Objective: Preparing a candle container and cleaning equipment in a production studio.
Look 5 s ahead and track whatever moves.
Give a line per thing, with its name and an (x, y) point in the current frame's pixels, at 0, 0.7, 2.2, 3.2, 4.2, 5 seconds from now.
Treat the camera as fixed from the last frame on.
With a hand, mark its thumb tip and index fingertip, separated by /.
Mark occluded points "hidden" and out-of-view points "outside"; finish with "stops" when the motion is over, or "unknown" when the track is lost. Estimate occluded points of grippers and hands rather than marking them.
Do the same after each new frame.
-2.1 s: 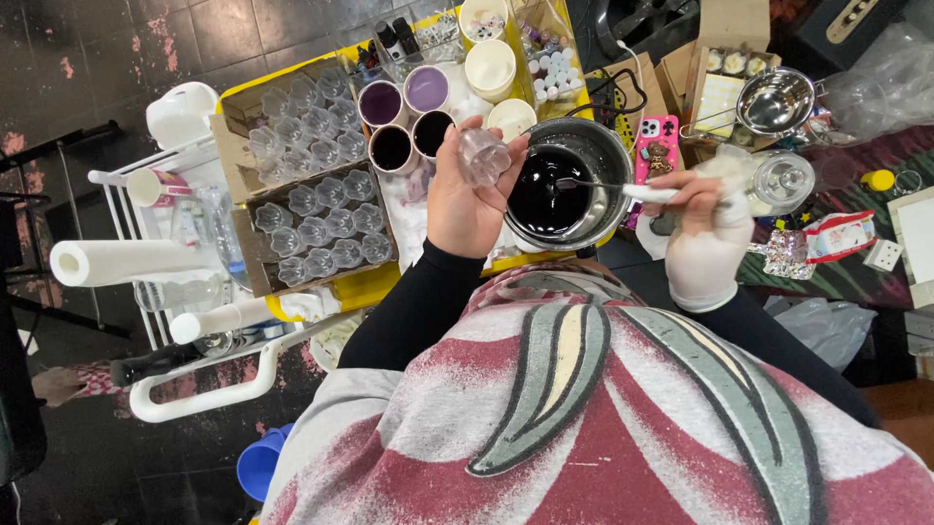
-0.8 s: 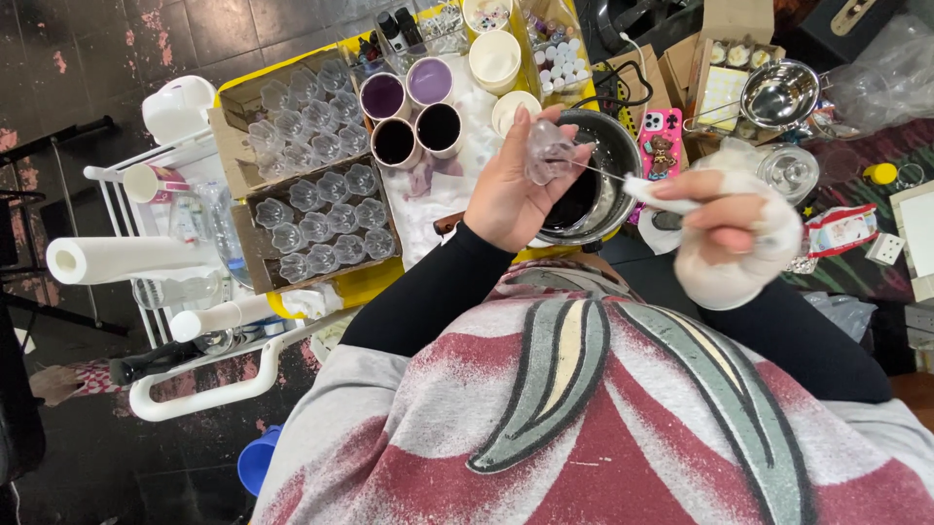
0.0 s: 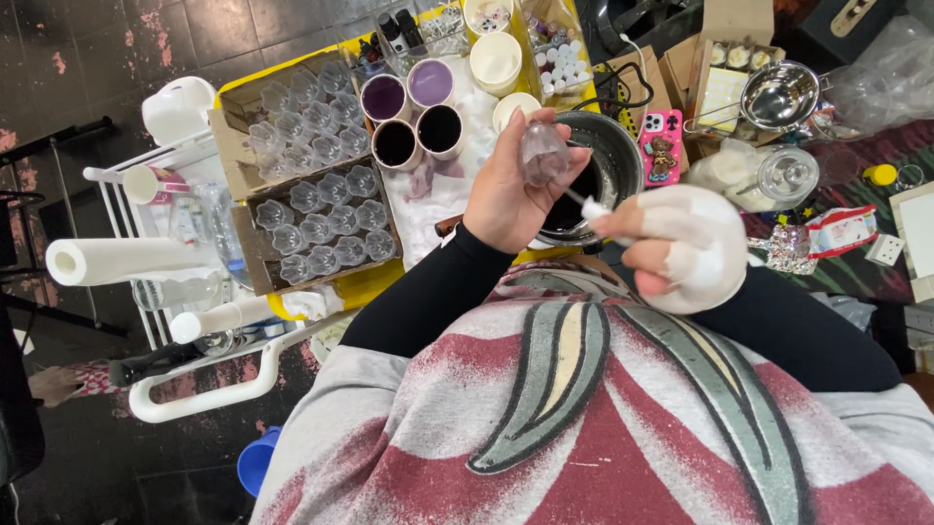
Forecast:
small metal spoon with white handle: (590, 209) (586, 187) (597, 209) (632, 198) (626, 194) (590, 214)
left hand: (513, 114)/(547, 117) (511, 114)/(547, 116) (538, 123)/(561, 124) (519, 110)/(538, 111) (517, 112)/(556, 121) (511, 116)/(540, 117)
right hand: (614, 266)/(635, 256) (622, 240)/(633, 226) (626, 300)/(646, 263) (671, 213)/(671, 215) (716, 252)/(691, 231) (627, 270)/(642, 256)

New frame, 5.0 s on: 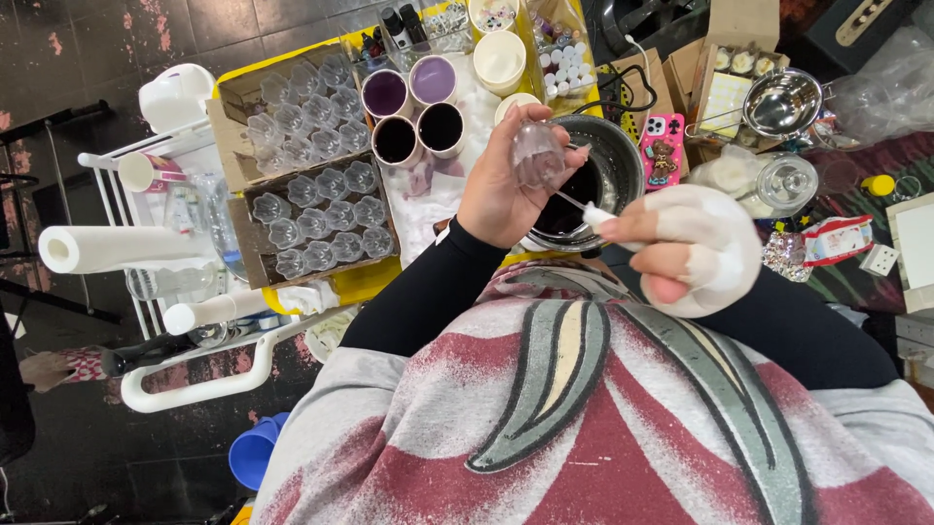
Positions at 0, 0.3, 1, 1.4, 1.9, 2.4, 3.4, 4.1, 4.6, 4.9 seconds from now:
clear flower-shaped plastic candle cup: (537, 155) (538, 156) (543, 160) (542, 158) (550, 158) (551, 160) (543, 148) (563, 159) stops
small metal spoon with white handle: (590, 213) (583, 207) (591, 188) (577, 213) (577, 192) (579, 195) (640, 199) (624, 175) (590, 197) (596, 191)
left hand: (512, 112)/(541, 113) (513, 111)/(540, 116) (524, 112)/(547, 125) (515, 108)/(554, 126) (518, 107)/(560, 126) (526, 111)/(563, 128) (518, 125)/(537, 111) (535, 121)/(568, 123) stops
right hand: (625, 270)/(641, 257) (615, 263)/(630, 252) (620, 267)/(636, 236) (604, 308)/(623, 266) (596, 274)/(619, 246) (599, 274)/(617, 241) (708, 184)/(692, 197) (679, 206)/(683, 202) (614, 290)/(632, 251) (617, 270)/(632, 240)

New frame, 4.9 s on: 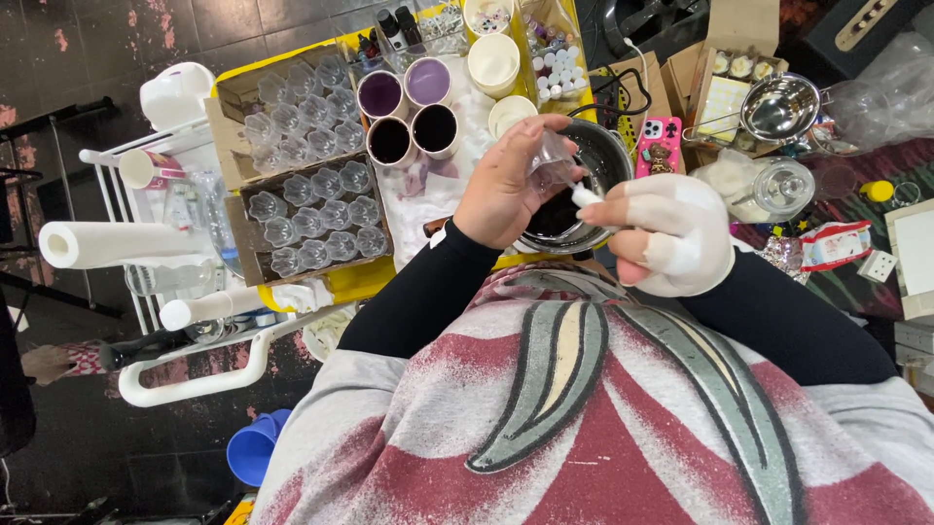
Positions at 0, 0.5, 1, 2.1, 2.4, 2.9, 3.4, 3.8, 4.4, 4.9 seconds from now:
small metal spoon with white handle: (581, 194) (590, 202) (609, 203) (595, 228) (619, 221) (598, 224) (599, 212) (608, 227) (615, 218) (596, 208)
left hand: (527, 129)/(559, 124) (526, 130)/(552, 118) (529, 128)/(554, 113) (567, 137)/(579, 119) (568, 135)/(581, 118) (565, 133)/(580, 118) (565, 136)/(581, 121) (558, 131)/(575, 119) (547, 119)/(569, 106) (546, 113)/(567, 104)
right hand: (601, 274)/(616, 243) (631, 241)/(638, 236) (666, 248)/(661, 237) (612, 318)/(633, 280) (654, 311)/(658, 271) (623, 298)/(639, 271) (624, 280)/(639, 258) (633, 287)/(651, 267) (646, 322)/(653, 274) (625, 300)/(639, 266)

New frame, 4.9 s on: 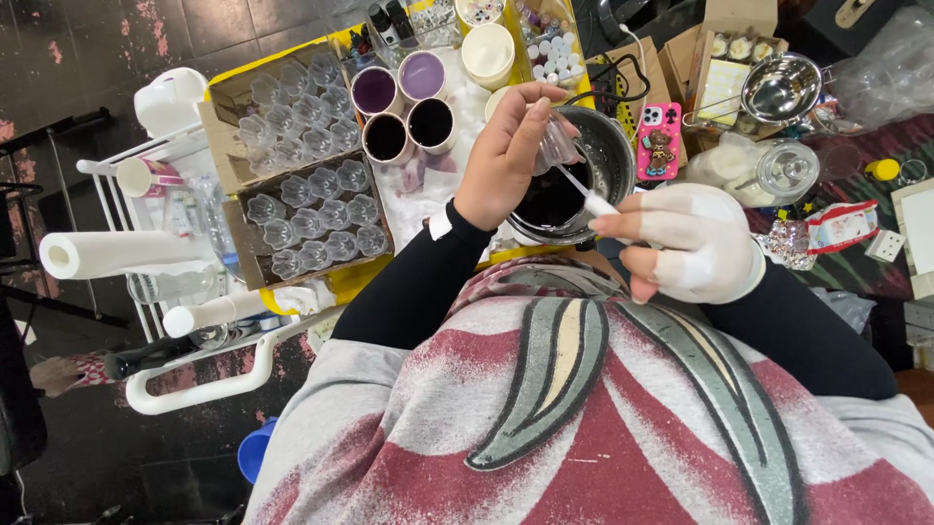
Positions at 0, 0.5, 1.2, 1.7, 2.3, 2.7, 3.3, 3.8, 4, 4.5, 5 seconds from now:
clear flower-shaped plastic candle cup: (555, 144) (552, 143) (549, 145) (550, 145) (554, 148) (561, 147) (569, 154) (564, 140) (565, 141) (529, 137) (514, 146)
small metal spoon with white handle: (593, 201) (608, 181) (594, 203) (609, 193) (611, 188) (602, 197) (620, 201) (624, 201) (633, 191) (612, 215) (609, 214)
left hand: (538, 107)/(560, 97) (527, 95)/(564, 97) (528, 98)/(562, 100) (530, 99)/(562, 100) (532, 101)/(565, 105) (545, 107)/(572, 102) (561, 114)/(579, 105) (541, 99)/(569, 94) (542, 97)/(574, 94) (489, 89)/(529, 91) (473, 99)/(516, 99)
right hand: (625, 293)/(638, 258) (655, 257)/(658, 227) (631, 290)/(643, 249) (651, 272)/(661, 237) (656, 252)/(660, 229) (639, 283)/(650, 242) (660, 224)/(663, 231) (673, 235)/(672, 227) (729, 226)/(695, 208) (642, 236)/(638, 232) (635, 251)/(636, 241)

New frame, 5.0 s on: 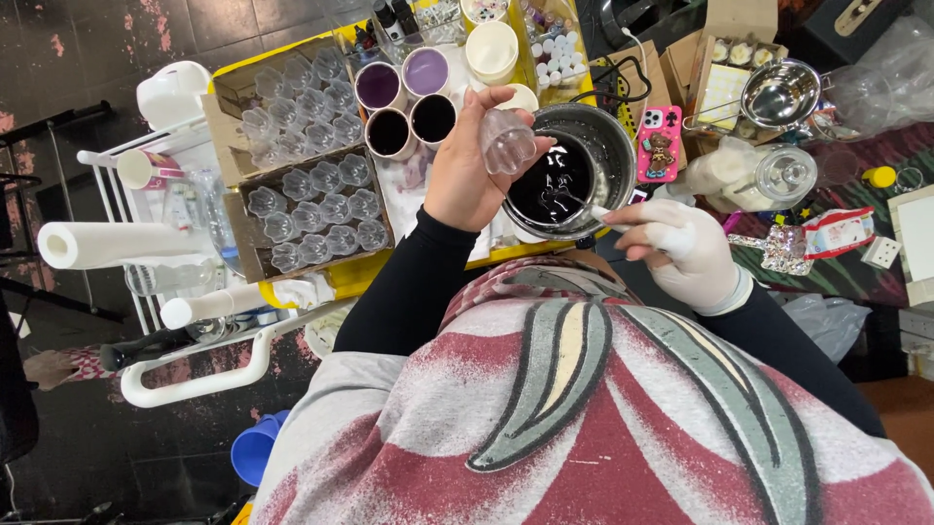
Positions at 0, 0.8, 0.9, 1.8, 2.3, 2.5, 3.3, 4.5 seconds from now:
clear flower-shaped plastic candle cup: (506, 143) (505, 145) (505, 146) (530, 149) (544, 149) (548, 146) (553, 145) (559, 147)
small metal spoon with white handle: (600, 213) (645, 184) (649, 187) (590, 198) (582, 189) (583, 213) (588, 213) (638, 170)
left hand: (466, 95)/(509, 97) (465, 97)/(508, 99) (467, 99)/(508, 100) (501, 98)/(540, 106) (523, 97)/(555, 96) (532, 97)/(557, 92) (538, 98)/(563, 95) (538, 106)/(567, 90)
right hand: (625, 250)/(625, 241) (723, 167)/(697, 192) (725, 162)/(691, 182) (631, 299)/(633, 245) (609, 294)/(626, 244) (608, 316)/(630, 268) (618, 321)/(639, 270) (766, 166)/(712, 176)

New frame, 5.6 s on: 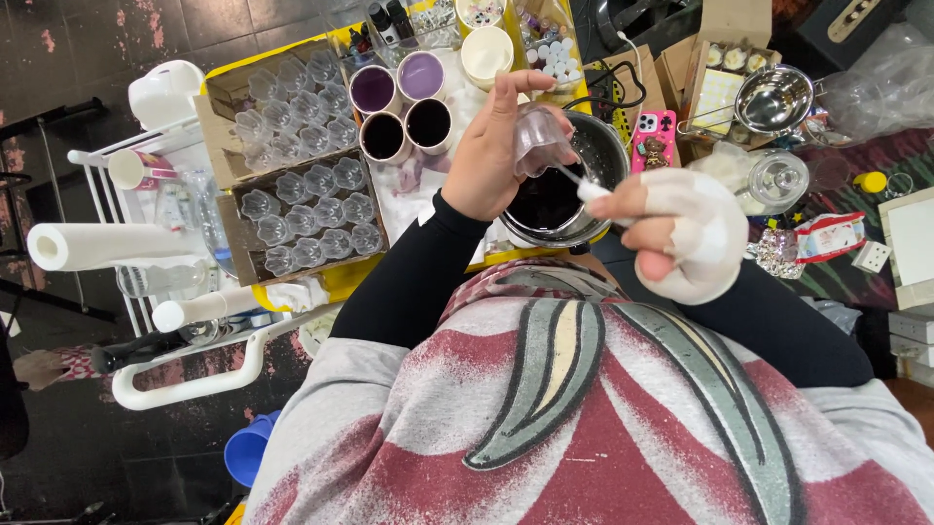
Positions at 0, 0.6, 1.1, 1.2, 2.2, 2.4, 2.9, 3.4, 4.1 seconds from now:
clear flower-shaped plastic candle cup: (540, 141) (545, 143) (542, 147) (544, 148) (564, 157) (564, 155) (570, 154) (534, 134) (535, 152)
small metal spoon with white handle: (587, 188) (588, 217) (592, 196) (583, 189) (602, 217) (631, 198) (649, 164) (649, 177) (659, 179)
left hand: (499, 82)/(548, 85) (511, 92)/(548, 89) (504, 92)/(544, 94) (506, 94)/(548, 93) (551, 120)/(567, 96) (540, 118)/(570, 97) (534, 112)/(580, 95) (471, 86)/(536, 92) (500, 153)/(540, 131)
right hand: (618, 260)/(638, 238) (625, 330)/(644, 271) (627, 307)/(641, 247) (610, 298)/(631, 245) (637, 310)/(651, 263) (728, 238)/(688, 220) (778, 153)/(716, 166) (782, 173)/(722, 181) (759, 176)/(714, 186)

